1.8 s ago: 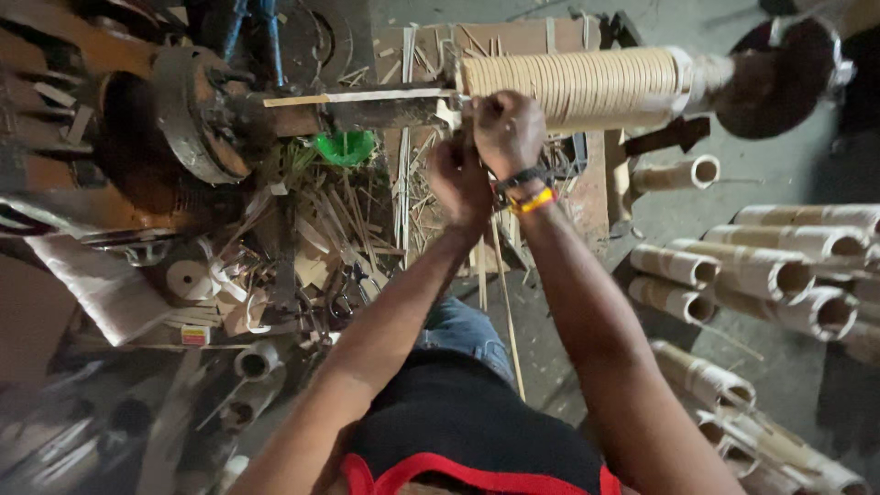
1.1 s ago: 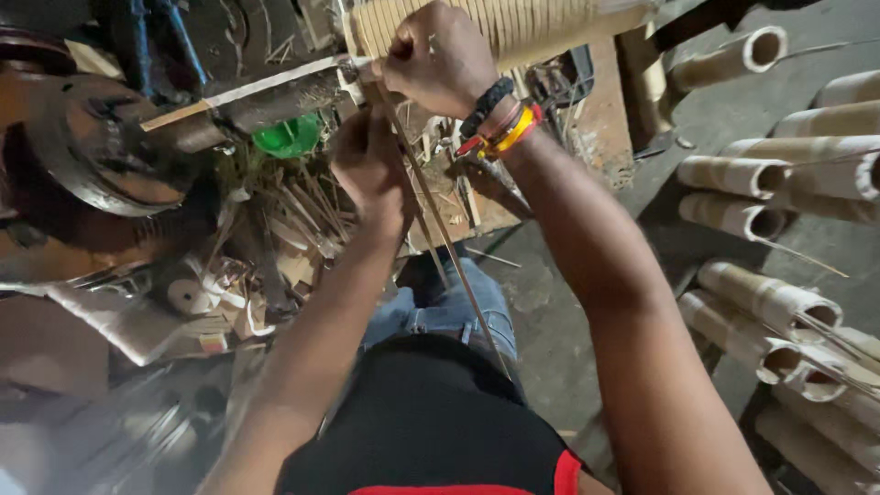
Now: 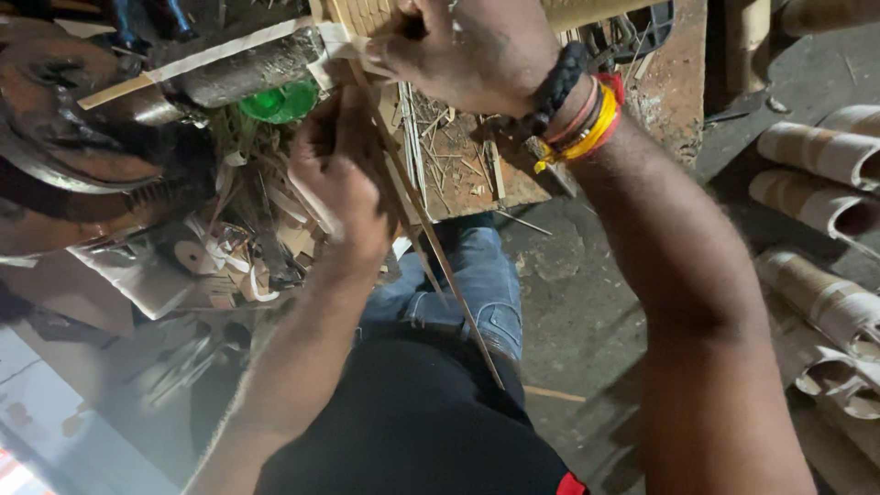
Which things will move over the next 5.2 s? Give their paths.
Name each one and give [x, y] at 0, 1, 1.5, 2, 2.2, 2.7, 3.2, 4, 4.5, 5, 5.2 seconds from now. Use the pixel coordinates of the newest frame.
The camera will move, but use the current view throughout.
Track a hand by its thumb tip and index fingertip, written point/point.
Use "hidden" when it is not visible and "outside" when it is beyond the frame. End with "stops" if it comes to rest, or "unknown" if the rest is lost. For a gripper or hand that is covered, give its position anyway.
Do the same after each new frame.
white cloth tape strip: [352, 52] [457, 22] [466, 28] [386, 181] [394, 178] [384, 195] [402, 113] [395, 61] [435, 74] [528, 62] [492, 58]
left hand: [349, 101]/[358, 96] [402, 72]/[397, 57] [414, 70]/[417, 56] outside/[410, 45] [432, 10]/[427, 29] [437, 1]/outside outside/[425, 6] [389, 94]/[391, 124] [434, 135]/[457, 145] [550, 126]/[572, 125] [567, 131]/[591, 121]
right hand: [390, 36]/[407, 34] [495, 25]/[556, 20] [518, 54]/[573, 34] [396, 272]/[415, 298] [357, 323]/[364, 330] [273, 487]/[257, 486] [435, 55]/[429, 62] [444, 49]/[442, 66] [442, 86]/[438, 105] [466, 95]/[488, 73] [464, 76]/[482, 72]

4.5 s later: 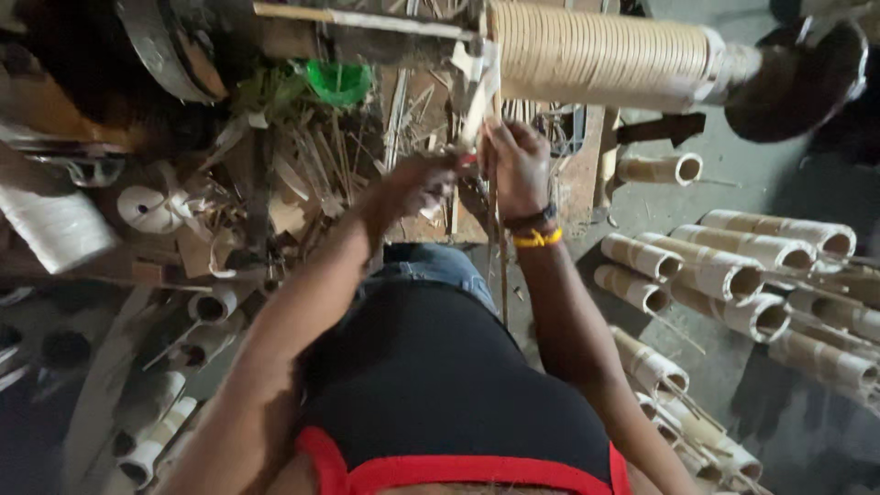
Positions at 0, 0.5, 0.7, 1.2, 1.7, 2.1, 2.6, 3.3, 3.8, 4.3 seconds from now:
white cloth tape strip: [474, 117] [520, 134] [514, 120] [529, 152] [487, 200] [447, 210] [418, 222] [461, 154] [501, 159] [514, 163]
left hand: [464, 158]/[469, 172] [529, 179]/[538, 184] [540, 184]/[550, 184] [480, 122]/[486, 128] [490, 108]/[486, 125] [492, 109]/[483, 118] [472, 132]/[473, 133] [440, 178]/[444, 181] [531, 177]/[534, 185] [491, 169]/[492, 164]
right hand: [495, 123]/[485, 135] [528, 130]/[549, 121] [516, 121]/[525, 123] [545, 187]/[557, 201] [476, 257]/[481, 269] [405, 333]/[408, 325] [500, 171]/[520, 146] [487, 173]/[479, 179] [521, 161]/[539, 145] [528, 179]/[535, 185]

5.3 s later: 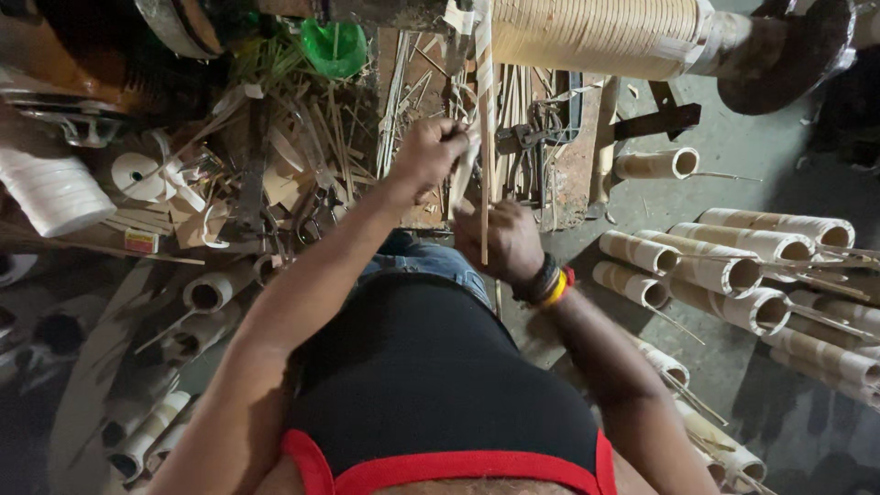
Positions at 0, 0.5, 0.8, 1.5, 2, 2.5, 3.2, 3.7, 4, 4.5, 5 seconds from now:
white cloth tape strip: [465, 168] [452, 148] [434, 170] [502, 173] [471, 143] [455, 152] [466, 171] [486, 192] [506, 195] [466, 146] [468, 146]
left hand: [470, 141]/[470, 145] [431, 179]/[435, 181] [411, 219]/[411, 200] [569, 286]/[567, 257] [461, 114]/[458, 120] [467, 156]/[465, 158] [459, 191]/[445, 199] [505, 258]/[505, 242] [560, 272]/[546, 256] [474, 169]/[474, 166] [468, 172]/[467, 177]
right hand: [463, 227]/[461, 219] [503, 156]/[488, 150] [480, 147]/[470, 144] [480, 145]/[463, 148] [482, 151]/[453, 160] [445, 202]/[428, 223] [489, 187]/[485, 180] [474, 174]/[474, 158] [489, 165]/[461, 172] [447, 191]/[437, 200] [486, 141]/[478, 139]

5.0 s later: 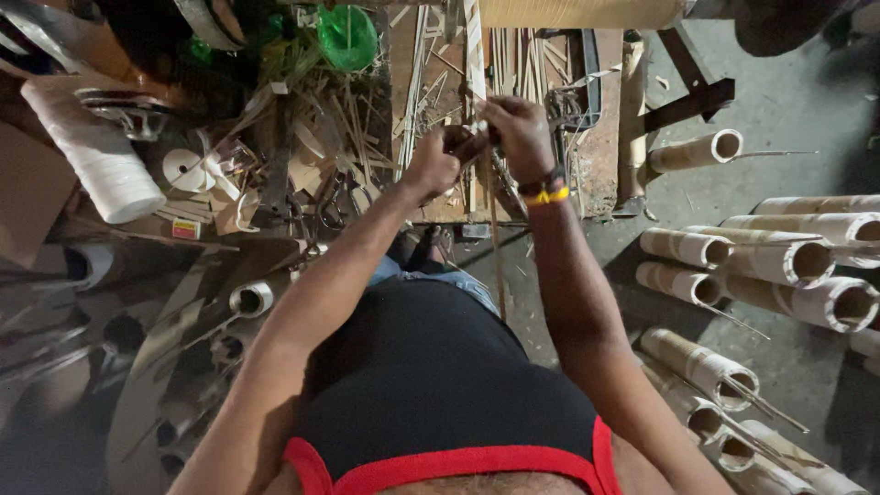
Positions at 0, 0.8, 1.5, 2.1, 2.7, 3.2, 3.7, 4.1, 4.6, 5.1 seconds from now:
white cloth tape strip: [477, 117] [472, 147] [484, 142] [501, 161] [510, 164] [514, 171] [465, 201] [503, 173] [509, 181] [520, 184]
left hand: [479, 144]/[479, 150] [472, 166]/[458, 170] [494, 219]/[479, 216] [495, 153]/[489, 152] [497, 162]/[483, 161] [493, 152]/[490, 164] [490, 176]/[493, 163] [525, 183]/[539, 195] [503, 192]/[501, 194] [510, 195]/[508, 184]
right hand: [493, 106]/[487, 108] [491, 169]/[484, 143] [478, 165]/[484, 149] [520, 176]/[507, 155] [551, 179]/[525, 162] [553, 201]/[548, 187] [475, 254]/[439, 240] [510, 174]/[509, 157] [521, 199]/[524, 196] [546, 204]/[538, 201]

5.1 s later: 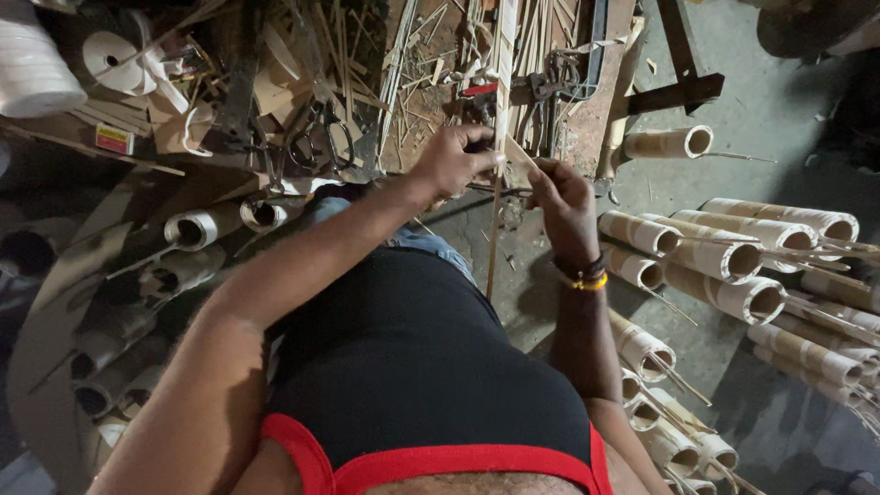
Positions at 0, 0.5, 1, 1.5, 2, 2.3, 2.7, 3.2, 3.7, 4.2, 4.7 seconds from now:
white cloth tape strip: [513, 148] [496, 131] [514, 147] [495, 137] [507, 140] [515, 146] [504, 149] [482, 163] [470, 160] [464, 156] [489, 146]
left hand: [500, 159]/[499, 146] [494, 158]/[502, 147] [498, 157]/[505, 143] [493, 156]/[501, 142] [494, 154]/[500, 141] [492, 156]/[488, 154] [492, 157]/[489, 157] [483, 157]/[482, 152] [460, 169]/[456, 164] [449, 169]/[448, 172] [528, 185]/[508, 176]
right hand: [537, 174]/[528, 170] [520, 150]/[528, 117] [546, 165]/[549, 157] [554, 195]/[576, 136] [527, 158]/[538, 155] [539, 167]/[543, 165] [524, 192]/[521, 175] [457, 207]/[459, 211] [504, 177]/[505, 171] [487, 159]/[482, 160] [497, 185]/[489, 182]

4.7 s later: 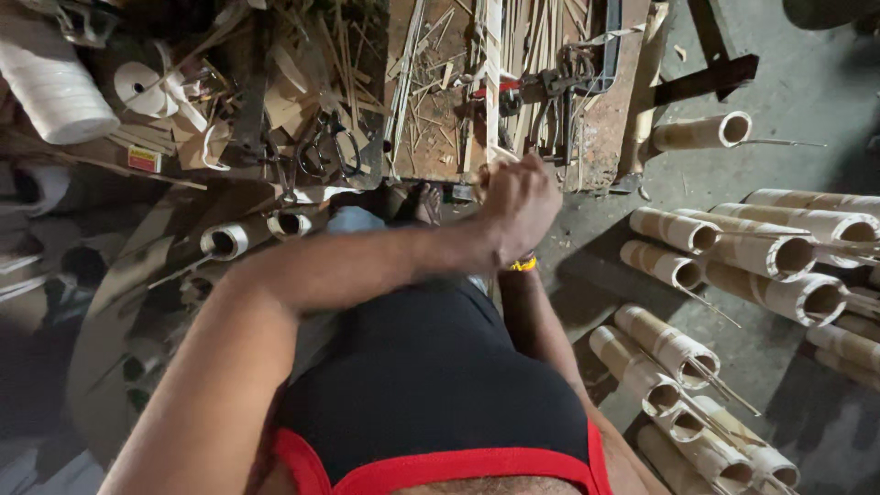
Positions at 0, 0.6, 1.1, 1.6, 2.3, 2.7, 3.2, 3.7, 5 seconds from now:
white cloth tape strip: [495, 144] [490, 152] [488, 155] [490, 162] [483, 170] [487, 180] [486, 178] [487, 191] [503, 157]
left hand: [537, 182]/[516, 174] [485, 156]/[482, 161] [471, 182]/[468, 187] [495, 223]/[480, 219] [482, 191]/[479, 195] [476, 228]/[459, 232] [485, 202]/[484, 189] [480, 237]/[472, 236] [489, 228]/[477, 229]
right hand: [505, 184]/[497, 181] [500, 171]/[486, 178] [479, 195]/[459, 203] [491, 186]/[500, 175] [469, 215]/[467, 222] [484, 228]/[501, 201] [487, 211]/[480, 227] [487, 241]/[502, 217] [521, 129]/[519, 111]

